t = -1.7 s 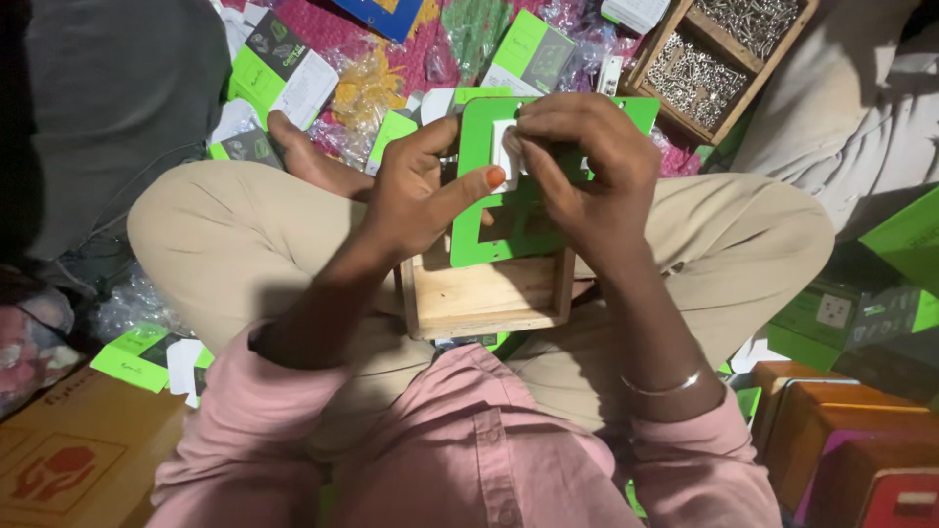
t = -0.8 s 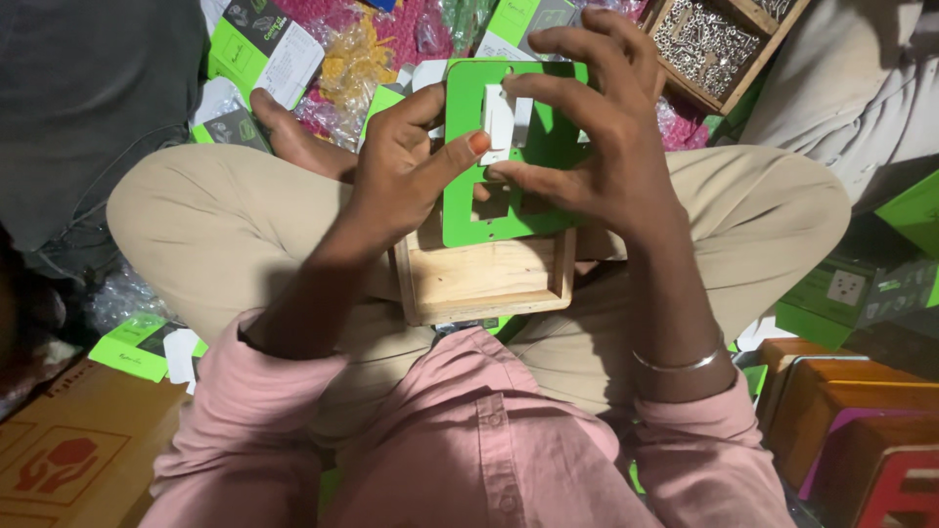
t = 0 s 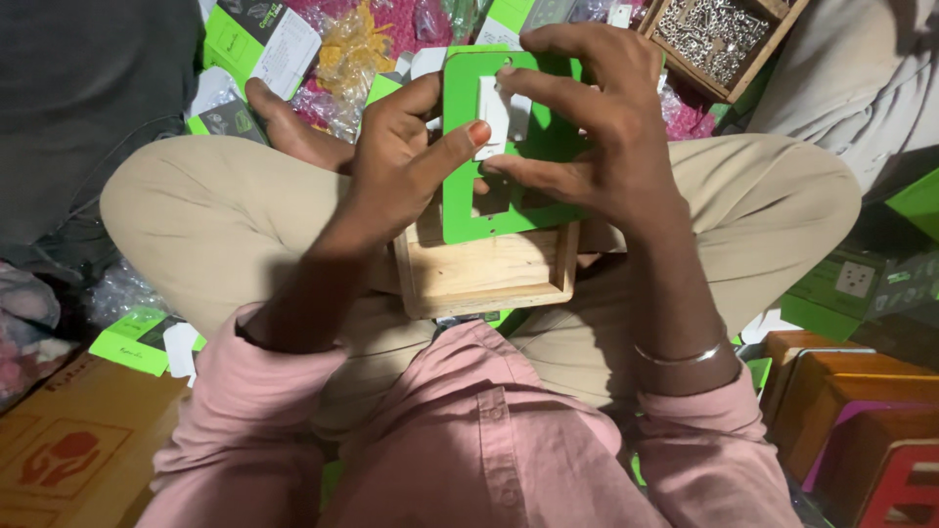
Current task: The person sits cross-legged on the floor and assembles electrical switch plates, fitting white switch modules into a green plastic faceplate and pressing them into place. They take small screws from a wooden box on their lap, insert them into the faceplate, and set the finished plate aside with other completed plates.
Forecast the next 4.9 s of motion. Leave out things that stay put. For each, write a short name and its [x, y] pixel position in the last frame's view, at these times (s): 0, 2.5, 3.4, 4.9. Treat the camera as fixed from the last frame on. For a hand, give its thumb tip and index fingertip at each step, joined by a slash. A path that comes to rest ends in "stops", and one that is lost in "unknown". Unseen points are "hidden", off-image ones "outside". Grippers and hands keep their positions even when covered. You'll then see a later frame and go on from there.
green plastic faceplate: [528, 142] [533, 148] [400, 91] [531, 275]
white switch module: [493, 117] [474, 121] [282, 57] [478, 271]
left hand: [478, 129]/[490, 84] [472, 101]/[487, 87] [251, 41]/[255, 48] [466, 278]/[467, 262]
right hand: [500, 165]/[517, 86] outside outside/[782, 10] [636, 171]/[656, 154]

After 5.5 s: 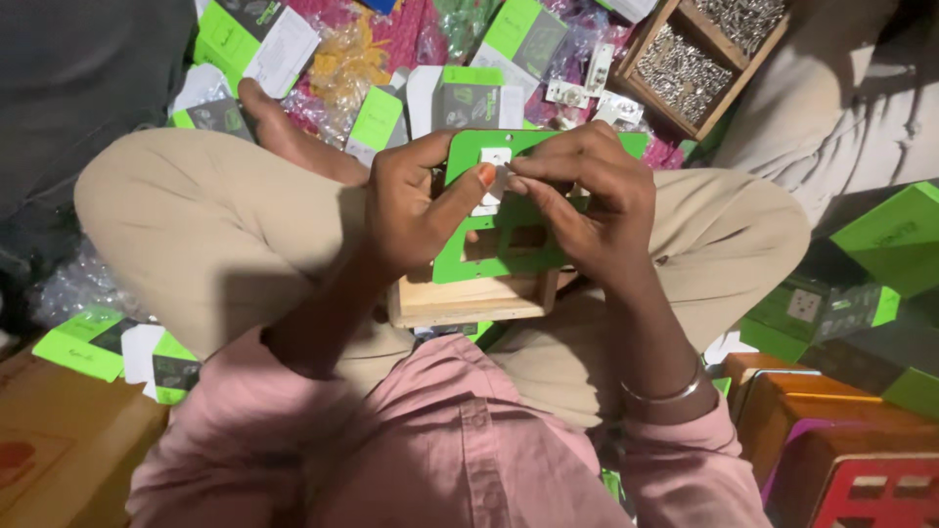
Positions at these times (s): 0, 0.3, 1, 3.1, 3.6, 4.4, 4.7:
white switch module: [491, 179] [494, 183] [504, 199] [477, 169] [479, 170] [491, 162] [496, 159]
small metal screw: [506, 164] [499, 164] [513, 177] [483, 146] [486, 147] [498, 138] [503, 136]
small metal screw: hidden hidden hidden hidden hidden [513, 183] [490, 194]
left hand: [494, 167]/[508, 151] [488, 174]/[502, 159] [504, 196]/[520, 175] [470, 195]/[483, 139] [470, 196]/[485, 144] [477, 186]/[493, 130] [481, 184]/[499, 131]

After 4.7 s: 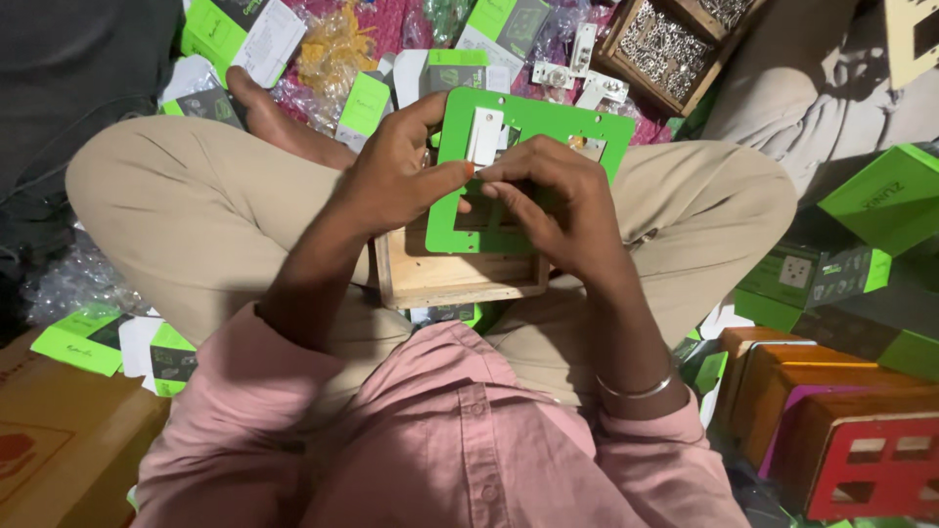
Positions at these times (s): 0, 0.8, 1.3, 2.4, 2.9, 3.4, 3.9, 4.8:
white switch module: [484, 139] [492, 143] [494, 142] [500, 149] [500, 155] [501, 156] [519, 126] [518, 130]
small metal screw: [490, 116] [498, 121] [499, 120] [506, 129] [508, 135] [510, 137] [533, 104] [533, 110]
small metal screw: [480, 173] [483, 175] [485, 174] [492, 181] [492, 186] [491, 185] [499, 156] [500, 155]
left hand: [470, 165]/[487, 112] [479, 170]/[498, 119] [477, 169]/[495, 115] [483, 174]/[504, 117] [478, 180]/[499, 116] [480, 179]/[500, 125] [484, 161]/[492, 105] [483, 156]/[495, 97]
right hand: [493, 188]/[489, 172] [492, 189]/[497, 180] [493, 189]/[503, 182] [511, 189]/[504, 96] [506, 198]/[494, 107] [499, 198]/[488, 106] [509, 168]/[517, 74] [497, 174]/[513, 95]

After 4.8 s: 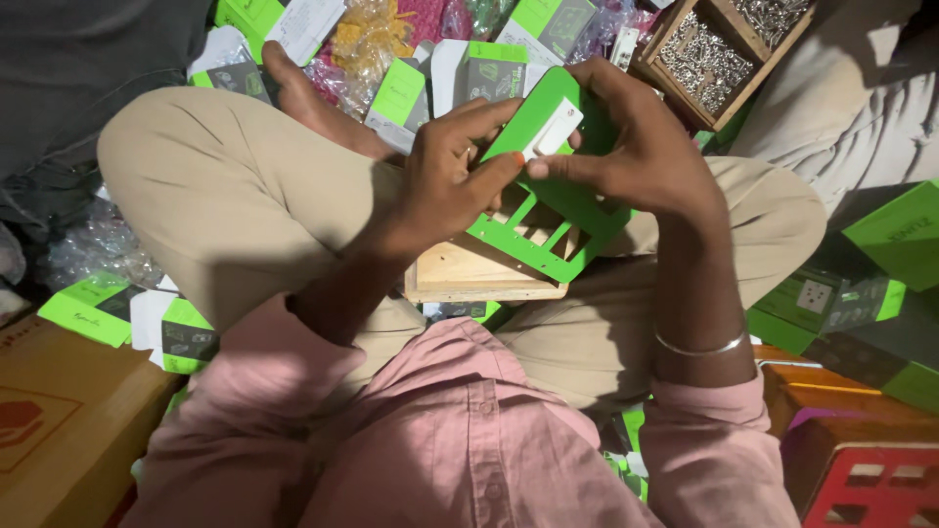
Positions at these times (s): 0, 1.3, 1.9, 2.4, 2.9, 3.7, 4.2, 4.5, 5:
green plastic faceplate: [558, 176] [553, 178] [549, 180] [547, 168] [577, 186] [608, 237] [632, 200] [594, 64] [549, 54]
white switch module: [553, 132] [549, 133] [550, 136] [540, 125] [539, 137] [550, 197] [539, 166] [526, 133] [517, 124]
small metal screw: [571, 113] [567, 111] [566, 116] [555, 102] [548, 104] hidden hidden hidden hidden
left hand: [515, 155]/[533, 96] [514, 155]/[530, 103] [512, 159]/[532, 104] [505, 149]/[517, 95] [503, 173]/[519, 83] [506, 225]/[561, 222] [519, 198]/[543, 170] [511, 140]/[518, 108] [493, 135]/[495, 86]
right hand: [529, 175]/[551, 95] [536, 172]/[544, 87] [535, 173]/[546, 97] [547, 154]/[557, 75] [610, 118]/[599, 113] [608, 158]/[592, 153] [642, 92]/[618, 118] [821, 13]/[699, 38] outside/[675, 41]

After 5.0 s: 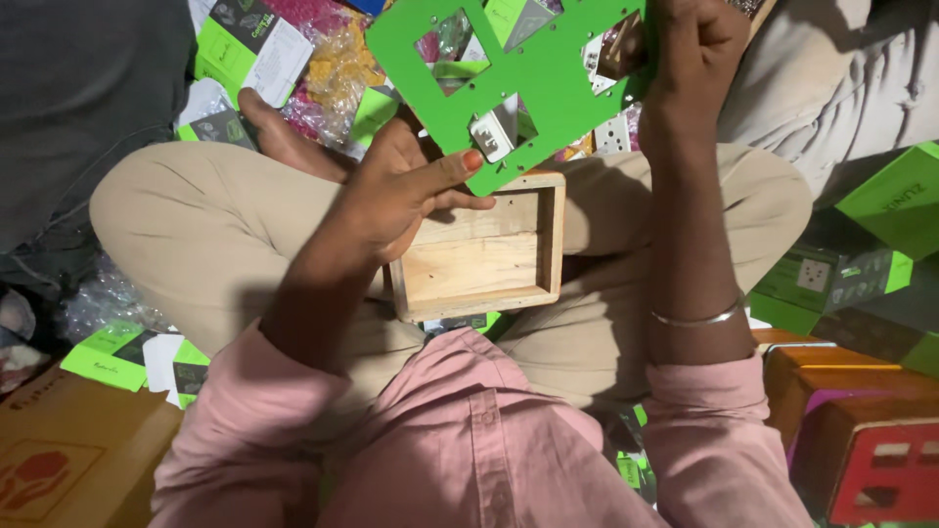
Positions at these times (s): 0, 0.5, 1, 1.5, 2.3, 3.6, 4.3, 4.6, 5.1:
green plastic faceplate: [514, 66] outside outside outside [409, 2] outside [451, 8] [457, 13] [456, 3]
white switch module: [491, 136] [395, 65] [395, 75] [402, 87] [407, 92] [437, 82] [448, 89] stops
left hand: [466, 151]/[465, 102] [390, 100]/[367, 37] [388, 109]/[363, 50] [394, 120]/[369, 59] [400, 121]/[380, 64] [434, 111]/[410, 64] [444, 115]/[420, 70] stops
right hand: outside/[639, 37] [692, 23]/[699, 18] [645, 29]/[652, 12] [654, 20]/[651, 2] [653, 20]/[653, 12] [476, 119]/[482, 96] [473, 124]/[471, 102] [477, 125]/[470, 105] [471, 127]/[475, 108]

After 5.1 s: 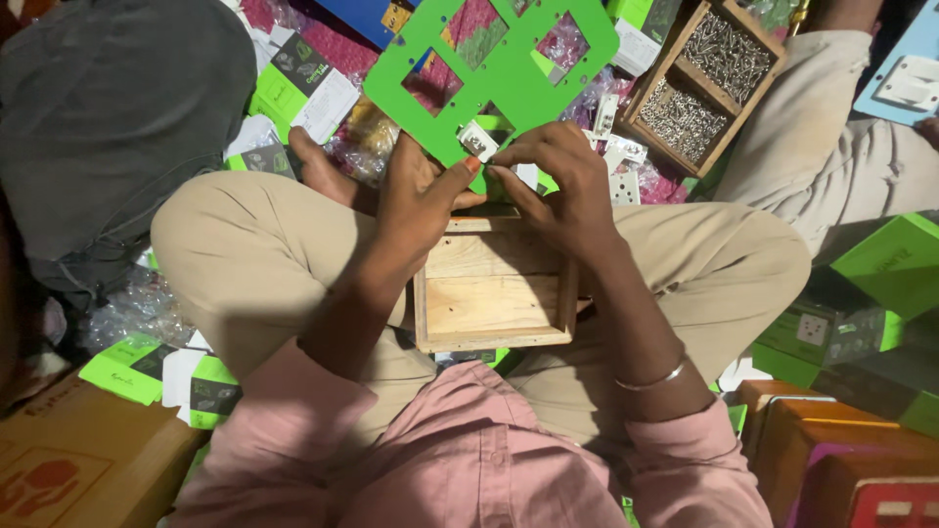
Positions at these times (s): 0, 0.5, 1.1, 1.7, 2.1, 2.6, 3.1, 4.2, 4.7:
green plastic faceplate: [490, 66] [486, 65] [482, 61] [483, 53] [482, 51] [469, 58] [457, 50] [407, 22] [416, 22]
white switch module: [478, 141] [476, 141] [473, 138] [474, 139] [472, 138] [464, 139] [451, 136] [416, 108] [415, 119]
left hand: [473, 163]/[454, 120] [472, 161]/[453, 126] [470, 160]/[451, 122] [471, 158]/[455, 124] [469, 157]/[450, 117] [460, 159]/[443, 122] [451, 155]/[429, 122] [419, 135]/[394, 89] [416, 140]/[393, 101]
right hand: [497, 173]/[502, 157] [499, 177]/[498, 153] [495, 176]/[499, 152] [487, 190]/[514, 166] [486, 192]/[508, 159] [474, 193]/[491, 155] [462, 183]/[482, 148] [837, 65]/[793, 63] [648, 103]/[654, 93]

